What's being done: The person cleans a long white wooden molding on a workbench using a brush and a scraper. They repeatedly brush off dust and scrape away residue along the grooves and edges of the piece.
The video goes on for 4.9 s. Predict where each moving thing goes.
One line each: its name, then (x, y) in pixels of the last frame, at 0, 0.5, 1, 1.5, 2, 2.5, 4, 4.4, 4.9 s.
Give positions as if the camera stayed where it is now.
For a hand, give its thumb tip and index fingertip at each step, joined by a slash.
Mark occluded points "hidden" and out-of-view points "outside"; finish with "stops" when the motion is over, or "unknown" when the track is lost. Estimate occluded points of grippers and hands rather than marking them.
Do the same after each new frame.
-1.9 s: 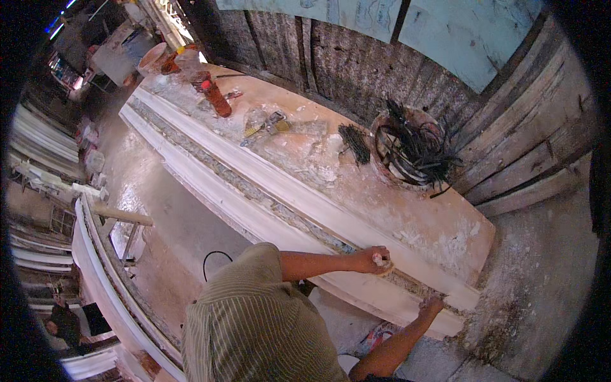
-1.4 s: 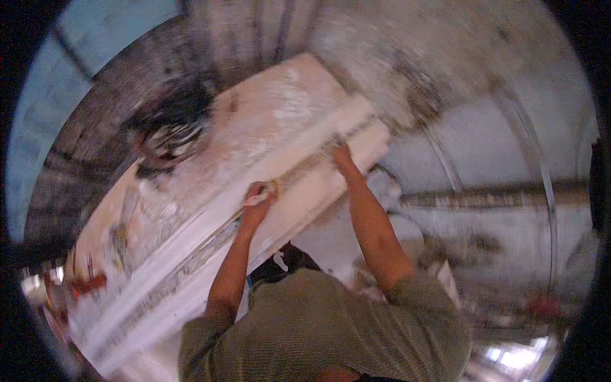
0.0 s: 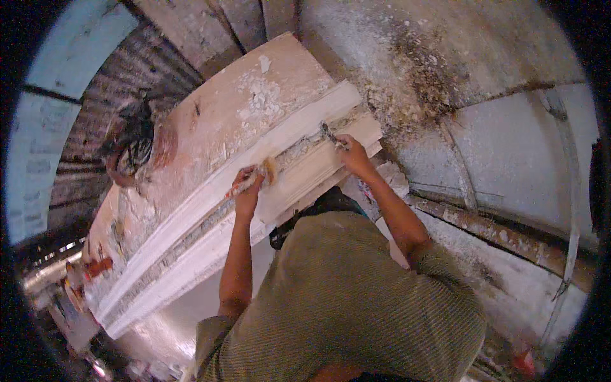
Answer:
paintbrush with red, plaster-crusted handle: (252, 180) (275, 184) (301, 188) (300, 192) (295, 184) (303, 198) (293, 199) (297, 190) (299, 187)
small metal scraper: (331, 136) (353, 107) (348, 105) (342, 107) (338, 111) (332, 110) (321, 113) (326, 115) (298, 142)
left hand: (262, 176)/(257, 169) (280, 176)/(272, 174) (305, 178)/(295, 177) (303, 182)/(295, 181) (297, 174)/(290, 174) (302, 189)/(295, 189) (290, 190)/(282, 191) (298, 181)/(290, 181) (301, 176)/(293, 177)
right hand: (338, 148)/(339, 138) (363, 107)/(360, 103) (359, 103)/(355, 99) (354, 105)/(352, 102) (351, 111)/(347, 106) (343, 108)/(340, 103) (329, 110)/(329, 104) (334, 115)/(331, 110) (313, 137)/(311, 131)

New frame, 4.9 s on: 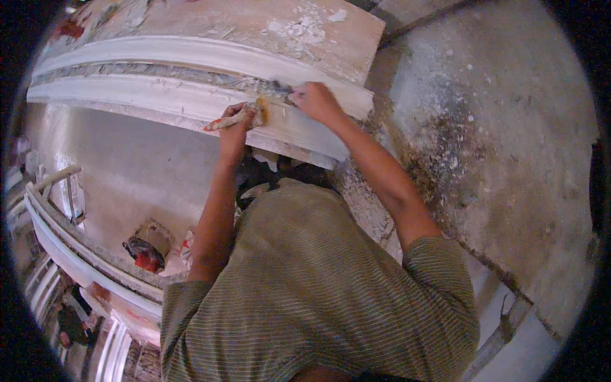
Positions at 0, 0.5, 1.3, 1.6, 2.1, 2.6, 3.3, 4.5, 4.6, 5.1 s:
paintbrush with red, plaster-crusted handle: (240, 117) (230, 109) (239, 48) (241, 48) (244, 50) (245, 51) (244, 50) (256, 60) (255, 55) (258, 55)
small metal scraper: (284, 89) (303, 93) (302, 90) (289, 91) (294, 91) (331, 105) (348, 115) (349, 121) (355, 123) (346, 120)
left hand: (251, 110)/(246, 105) (245, 101)/(240, 96) (250, 46)/(247, 46) (252, 46)/(247, 47) (254, 49)/(249, 49) (255, 50)/(251, 51) (254, 48)/(249, 48) (267, 53)/(262, 61) (263, 44)/(258, 52) (266, 45)/(257, 51)
right hand: (297, 98)/(302, 94) (312, 102)/(320, 99) (285, 90)/(299, 95) (270, 90)/(284, 95) (281, 87)/(293, 95) (315, 98)/(323, 108) (333, 109)/(339, 117) (361, 137)/(359, 130) (368, 140)/(363, 130) (367, 134)/(359, 126)

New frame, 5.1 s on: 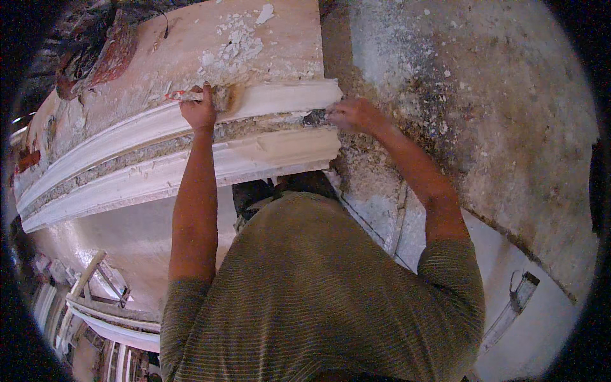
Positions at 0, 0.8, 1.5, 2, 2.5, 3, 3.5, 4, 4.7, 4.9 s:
paintbrush with red, plaster-crusted handle: (205, 96) (203, 98) (205, 94) (203, 96) (192, 97) (199, 94) (201, 91) (200, 98) (206, 90) (204, 92)
small metal scraper: (320, 117) (322, 115) (300, 118) (347, 122) (338, 111) (353, 108) (339, 93) (349, 98) (346, 97) (354, 95)
left hand: (207, 84)/(203, 93) (202, 86)/(201, 95) (205, 81)/(198, 90) (201, 82)/(201, 90) (193, 88)/(188, 88) (197, 83)/(199, 88) (199, 80)/(200, 87) (197, 86)/(197, 93) (206, 79)/(206, 86) (203, 82)/(202, 89)
right hand: (346, 121)/(335, 118) (339, 129)/(332, 123) (312, 124)/(314, 118) (353, 131)/(354, 133) (339, 120)/(342, 118) (358, 116)/(360, 116) (343, 103)/(348, 103) (356, 106)/(361, 107) (345, 107)/(348, 107) (355, 102)/(359, 100)

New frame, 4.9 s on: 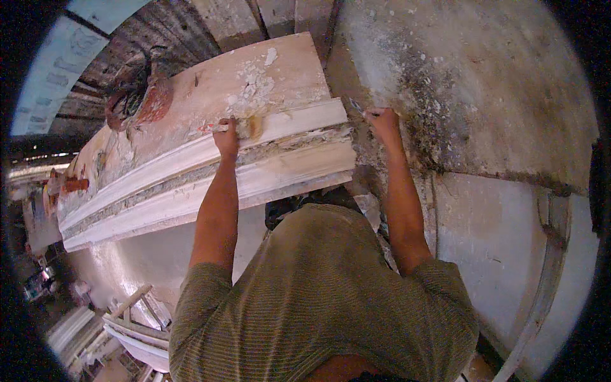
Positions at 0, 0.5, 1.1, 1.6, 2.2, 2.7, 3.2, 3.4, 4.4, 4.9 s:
paintbrush with red, plaster-crusted handle: (234, 127) (239, 136) (215, 208) (181, 211) (140, 212) (120, 213) (110, 214) stops
small metal scraper: (361, 109) (365, 127) (240, 129) (182, 150) (147, 165) (109, 189) (104, 191) (108, 190) (99, 192) (113, 183)
left hand: (232, 119)/(232, 125) (240, 127)/(242, 129) (210, 200)/(214, 204) (180, 206)/(183, 209) (138, 209)/(141, 211) (120, 210)/(120, 210) (110, 214)/(110, 214) (107, 217)/(107, 217) stops
right hand: (363, 114)/(367, 113) (367, 128)/(370, 125) (244, 136)/(241, 128) (190, 150)/(188, 145) (150, 165)/(152, 159) (113, 186)/(114, 183) (108, 191)/(109, 188) (110, 190)/(112, 188) (103, 194)/(103, 190) (114, 188)/(119, 183)

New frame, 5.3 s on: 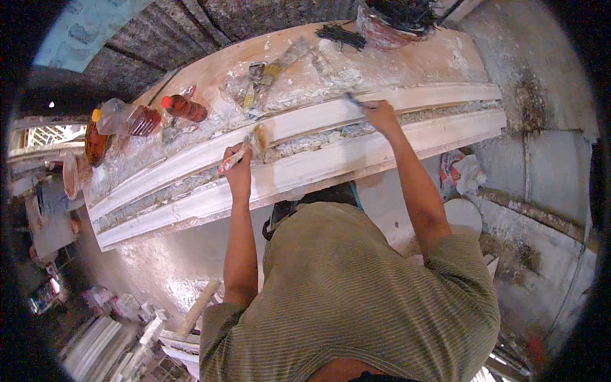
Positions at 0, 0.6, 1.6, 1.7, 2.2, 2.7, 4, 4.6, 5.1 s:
paintbrush with red, plaster-crusted handle: (244, 149) (255, 127) (254, 130) (257, 128) (299, 108) (344, 97) (425, 88) (433, 96) (435, 106)
small metal scraper: (357, 101) (383, 85) (314, 104) (354, 100) (378, 88) (433, 93) (486, 85) stops
left hand: (250, 148)/(245, 147) (262, 127)/(255, 125) (263, 130)/(255, 127) (264, 128)/(256, 124) (307, 107)/(299, 104) (348, 98)/(341, 95) (428, 90)/(422, 86) (436, 98)/(432, 95) (438, 106)/(432, 106)
right hand: (358, 110)/(362, 104) (361, 89)/(362, 87) (324, 110)/(322, 101) (358, 107)/(357, 100) (367, 93)/(373, 92) (434, 89)/(431, 93) (480, 83)/(476, 81) (483, 87)/(480, 84) (494, 89)/(490, 85)

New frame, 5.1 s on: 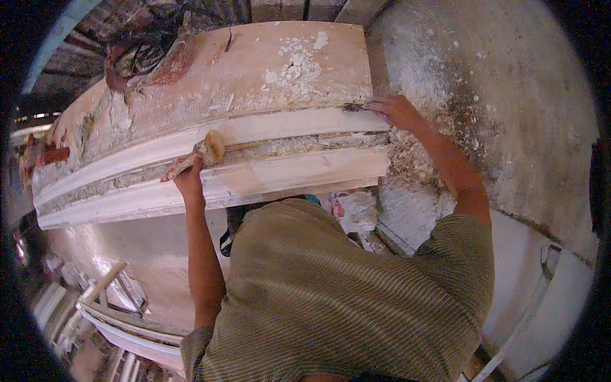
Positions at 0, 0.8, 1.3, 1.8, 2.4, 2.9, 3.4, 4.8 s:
paintbrush with red, plaster-crusted handle: (196, 157) (197, 161) (191, 170) (194, 167) (182, 170) (124, 194) (96, 215) (58, 210)
small metal scraper: (357, 108) (327, 111) (349, 109) (183, 128) (228, 110) (104, 148) (78, 168) (65, 180)
left hand: (199, 156)/(195, 155) (199, 159)/(193, 157) (194, 165)/(191, 165) (197, 164)/(195, 164) (185, 168)/(184, 169) (124, 192)/(125, 193) (95, 215)/(96, 214) (57, 209)/(58, 207)
right hand: (377, 114)/(370, 107) (351, 113)/(337, 109) (365, 113)/(354, 107) (195, 125)/(195, 122) (240, 111)/(238, 105) (108, 147)/(112, 141) (82, 166)/(82, 161) (67, 180)/(66, 178)

